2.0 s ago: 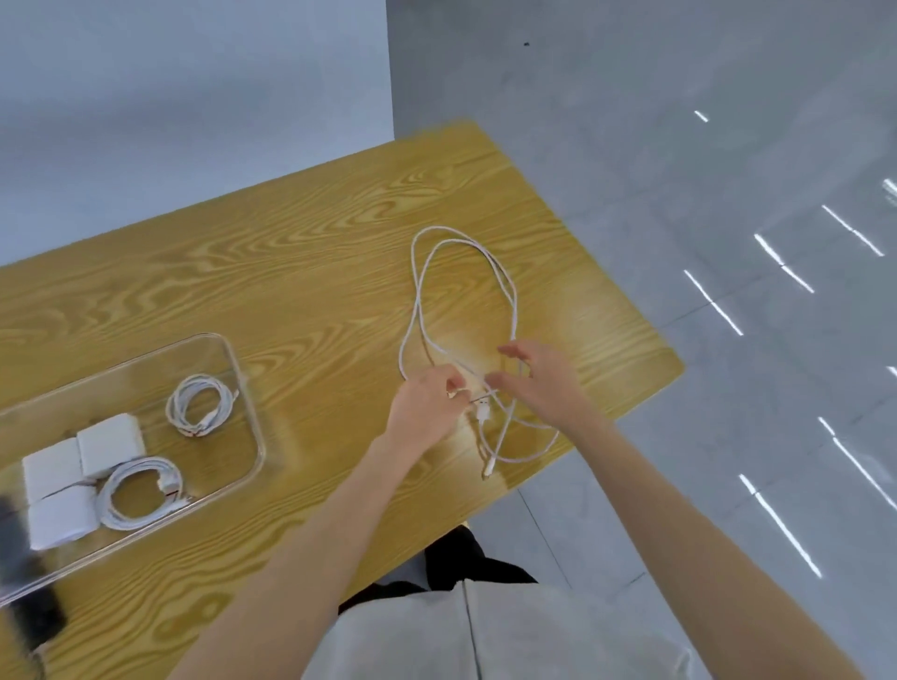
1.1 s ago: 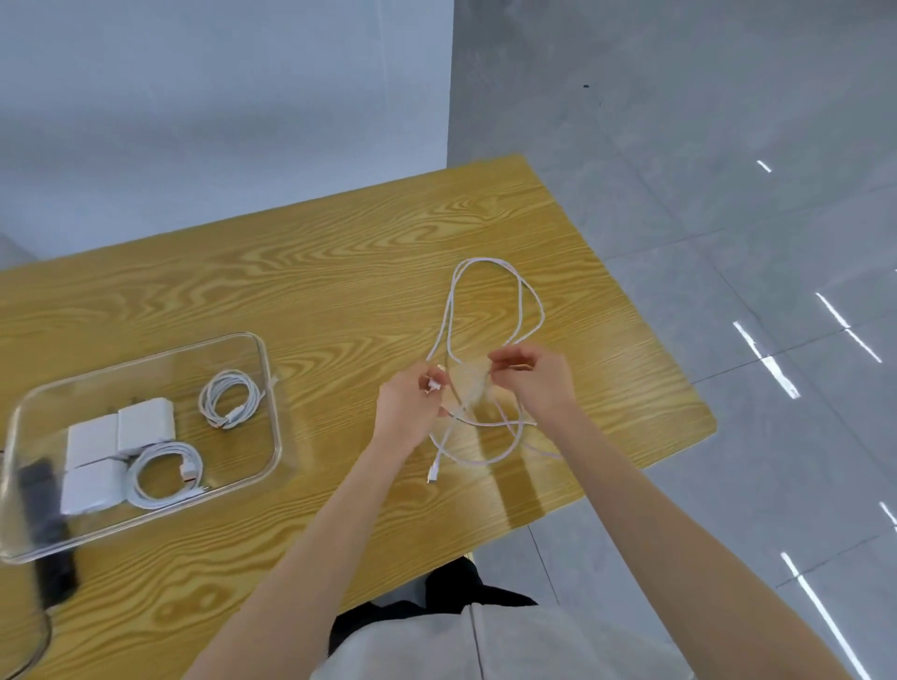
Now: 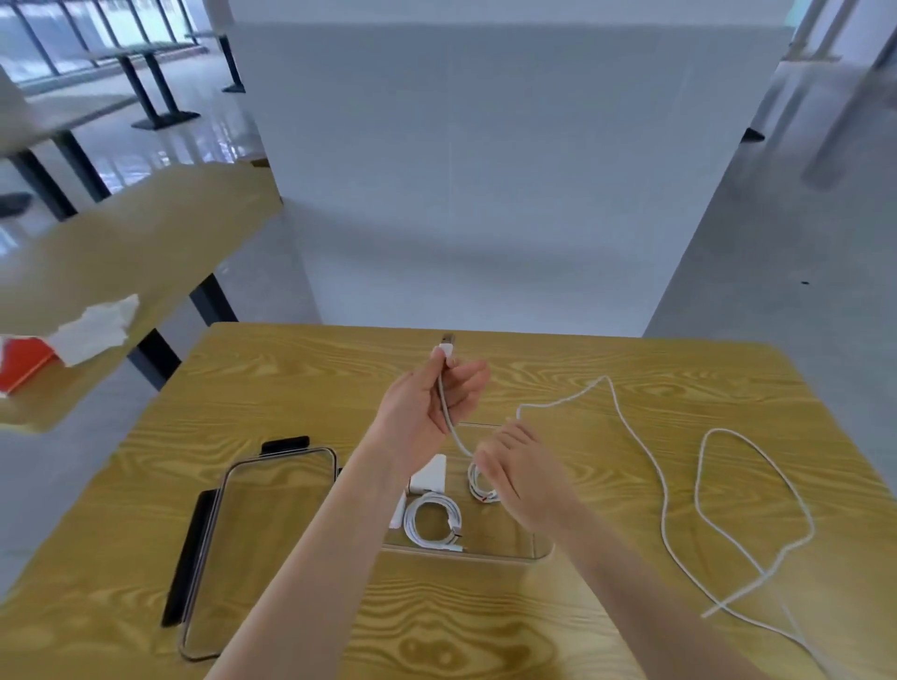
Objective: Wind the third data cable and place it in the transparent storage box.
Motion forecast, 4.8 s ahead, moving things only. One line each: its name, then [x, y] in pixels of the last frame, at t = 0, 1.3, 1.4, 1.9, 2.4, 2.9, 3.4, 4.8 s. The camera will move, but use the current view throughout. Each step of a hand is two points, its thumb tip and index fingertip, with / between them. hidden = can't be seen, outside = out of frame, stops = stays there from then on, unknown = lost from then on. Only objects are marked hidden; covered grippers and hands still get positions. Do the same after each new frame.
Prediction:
long white USB cable: [652, 470] [709, 529] [697, 536] [626, 537] [601, 498] [656, 533] [645, 507] [578, 456]
left hand: [442, 347]/[461, 362] [451, 361]/[456, 374] [446, 357]/[452, 371] [523, 416]/[519, 439] [473, 406]/[490, 426] [463, 357]/[467, 373] [529, 484]/[511, 482] [479, 444]/[478, 441]
right hand: [479, 442]/[485, 472] [482, 431]/[471, 411] [487, 439]/[483, 445] [517, 433]/[520, 436] [476, 420]/[477, 422] [482, 457]/[486, 477] [512, 427]/[527, 425] [492, 434]/[523, 437]

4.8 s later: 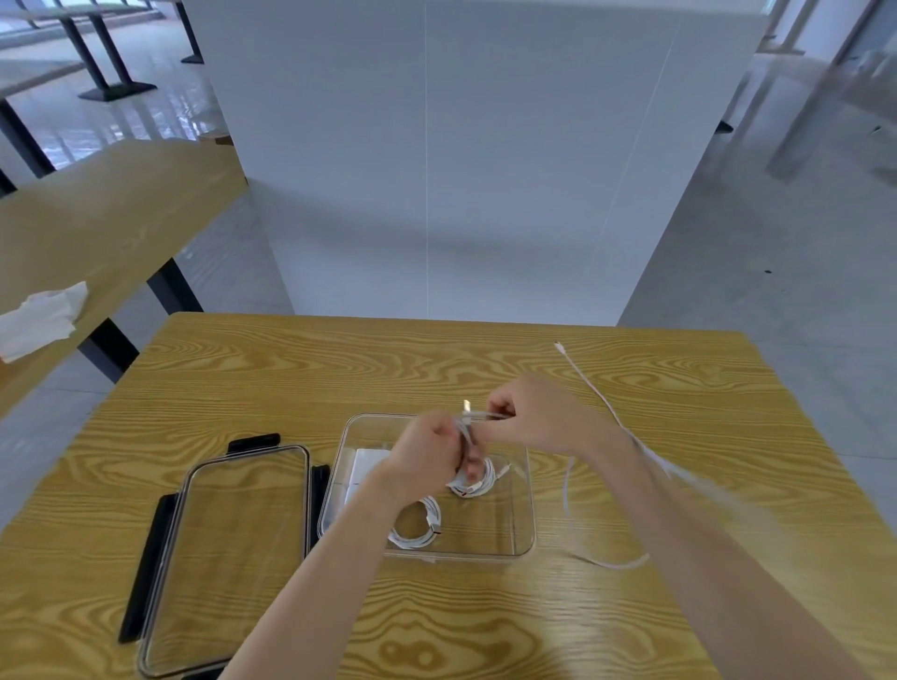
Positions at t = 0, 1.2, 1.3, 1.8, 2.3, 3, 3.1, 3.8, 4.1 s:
long white USB cable: [561, 456] [531, 473] [525, 464] [483, 403] [507, 447] [465, 404] [460, 393] [485, 449] [446, 407]
left hand: [458, 442]/[457, 439] [507, 491]/[493, 494] [491, 459]/[502, 466] [424, 350]/[437, 363] [539, 415]/[516, 467] [456, 354]/[466, 385] [441, 340]/[455, 370] [490, 388]/[502, 456] [426, 349]/[451, 383]
right hand: [472, 432]/[504, 435] [487, 435]/[497, 428] [486, 419]/[487, 420] [487, 444]/[490, 473] [501, 393]/[525, 412] [477, 426]/[481, 447] [480, 448]/[494, 478] [497, 409]/[529, 417] [466, 417]/[488, 452]

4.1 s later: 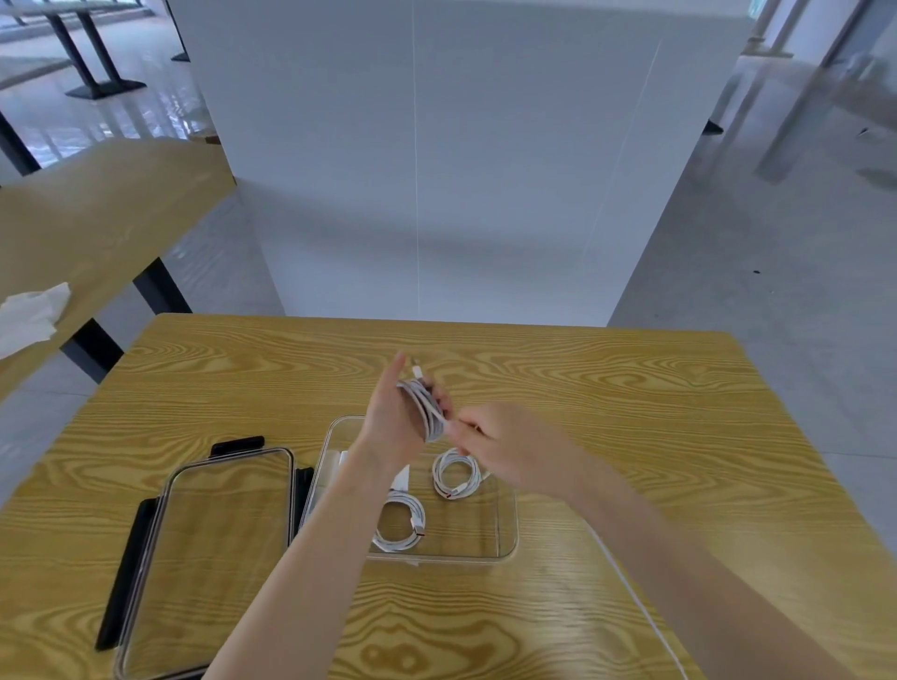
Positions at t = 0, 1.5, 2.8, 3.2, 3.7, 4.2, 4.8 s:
long white USB cable: [426, 409] [452, 401] [476, 438] [484, 432] [435, 396] [436, 395] [452, 394]
left hand: [407, 351]/[432, 385] [444, 355]/[449, 377] [479, 404]/[471, 421] [463, 396]/[461, 432] [401, 374]/[418, 405] [403, 369]/[414, 397] [419, 367]/[435, 390]
right hand: [445, 419]/[467, 454] [457, 435]/[470, 465] [479, 414]/[495, 445] [488, 408]/[504, 440] [547, 407]/[590, 449] [574, 402]/[592, 441] [523, 443]/[508, 431]

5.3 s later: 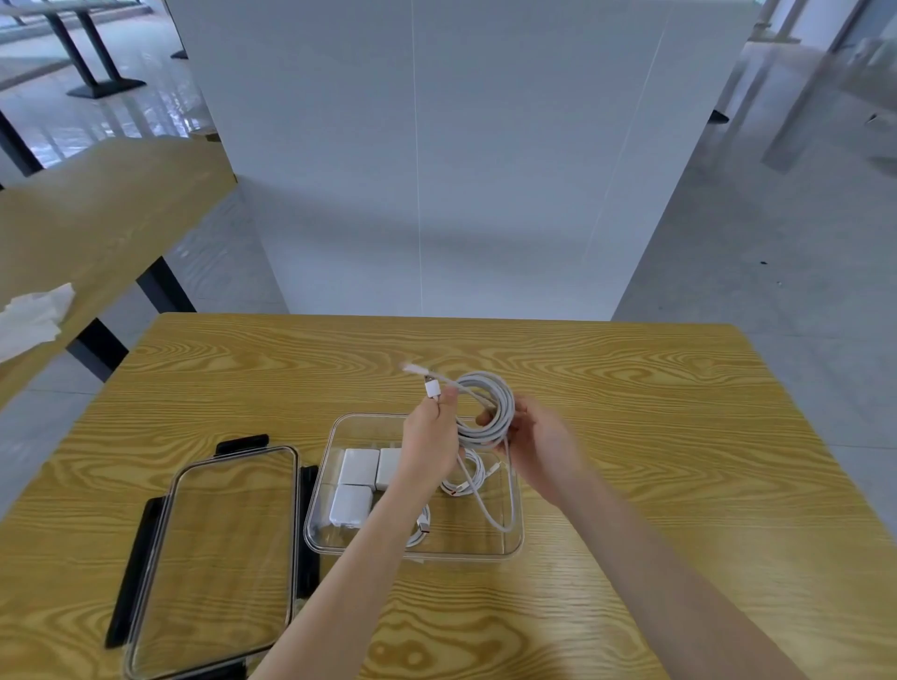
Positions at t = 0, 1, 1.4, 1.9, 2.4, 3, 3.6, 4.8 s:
long white USB cable: [481, 411] [466, 439] [458, 418] [477, 423] [473, 436] [412, 376] [458, 401] [466, 436]
left hand: [448, 381]/[454, 420] [442, 416]/[440, 451] [433, 394]/[442, 413] [454, 401]/[458, 432] [457, 404]/[453, 436] [377, 360]/[395, 391] [429, 377]/[438, 403] [432, 423]/[452, 429]
right hand: [502, 401]/[483, 401] [643, 307]/[640, 311] [553, 400]/[549, 405] [488, 425]/[475, 423] [466, 419]/[459, 392] [560, 367]/[583, 410] [531, 435]/[519, 417] [441, 420]/[434, 413]

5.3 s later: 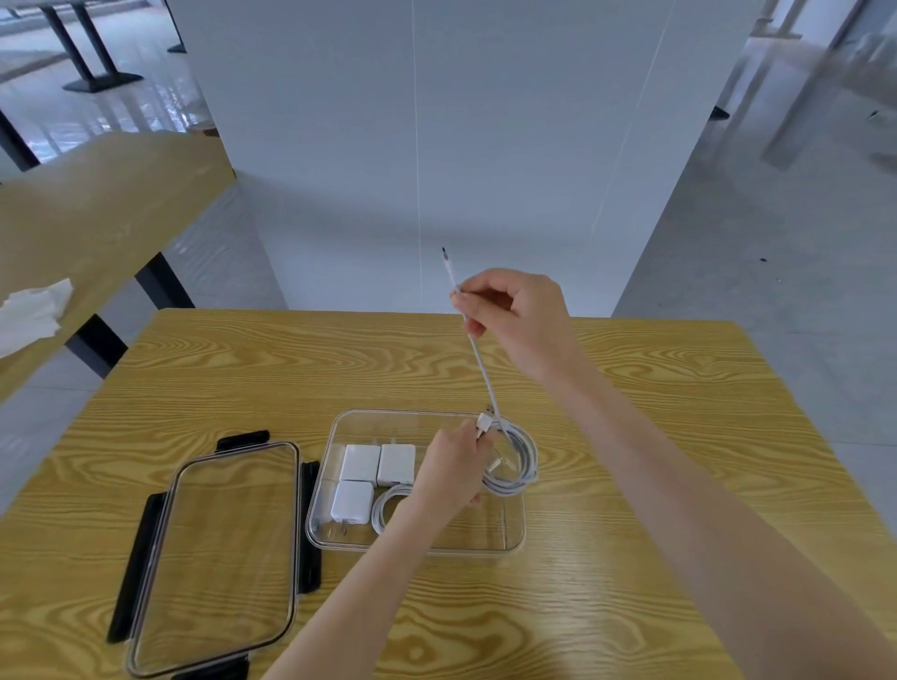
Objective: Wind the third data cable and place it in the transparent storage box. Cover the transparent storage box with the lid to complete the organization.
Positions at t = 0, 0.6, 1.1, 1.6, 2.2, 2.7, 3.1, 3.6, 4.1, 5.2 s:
long white USB cable: [505, 456] [439, 376] [460, 400] [471, 403] [468, 411] [475, 409] [466, 462] [465, 515] stops
left hand: [490, 424]/[486, 451] [425, 378]/[453, 384] [438, 411]/[454, 416] [455, 401]/[464, 414] [454, 409]/[462, 422] [464, 412]/[468, 416] [466, 464]/[464, 468] [460, 511]/[443, 512] [440, 503]/[435, 519] [152, 570]/[134, 554]
right hand: [459, 297]/[453, 302] [461, 402]/[455, 390] [514, 400]/[512, 397] [486, 422]/[484, 416] [464, 407]/[485, 389] [520, 363]/[513, 372] [510, 428]/[509, 421] [507, 500]/[495, 505] [499, 499]/[487, 506] [263, 561]/[304, 507]

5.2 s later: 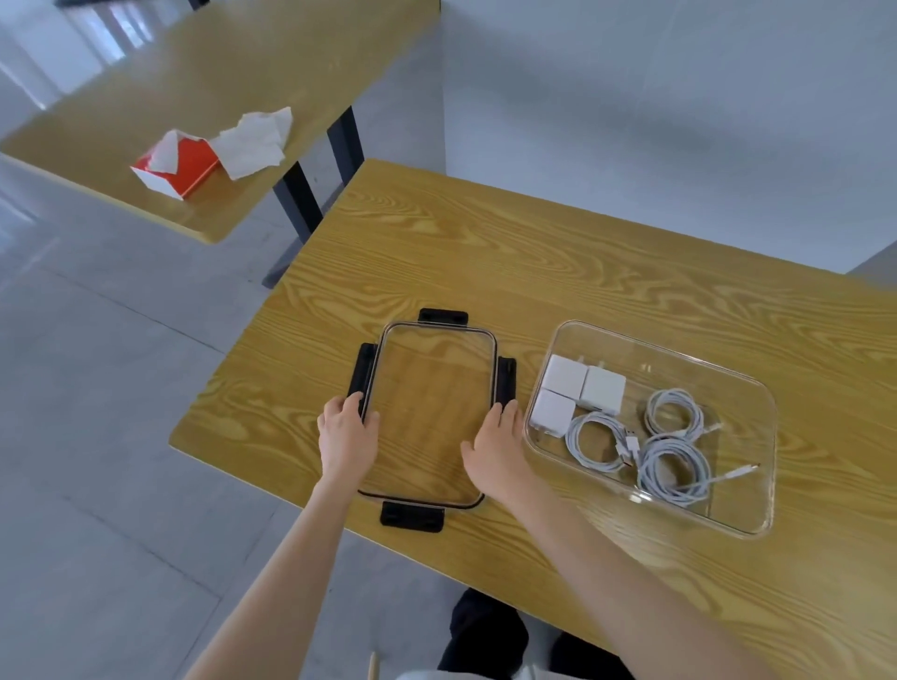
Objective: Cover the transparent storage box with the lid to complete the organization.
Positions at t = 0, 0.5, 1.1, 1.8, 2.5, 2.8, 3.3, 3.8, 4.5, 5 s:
transparent lid with black latches: [428, 415] [430, 411] [465, 332] [764, 333] [683, 412] [668, 422] [657, 425] stops
left hand: [371, 411]/[353, 390] [367, 405]/[351, 387] [407, 293]/[421, 311] [635, 325]/[590, 274] [564, 362]/[573, 370] [555, 372]/[556, 383] [547, 373]/[551, 372] [545, 365]/[555, 379] [543, 363]/[552, 396] [583, 373]/[566, 346]
right hand: [468, 439]/[504, 401] [484, 434]/[516, 396] [505, 290]/[497, 293] [896, 354]/[860, 353] [816, 435]/[806, 424] [788, 452]/[787, 436] [772, 455]/[773, 442] [789, 454]/[773, 448] [775, 446]/[777, 452] [773, 428]/[801, 407]

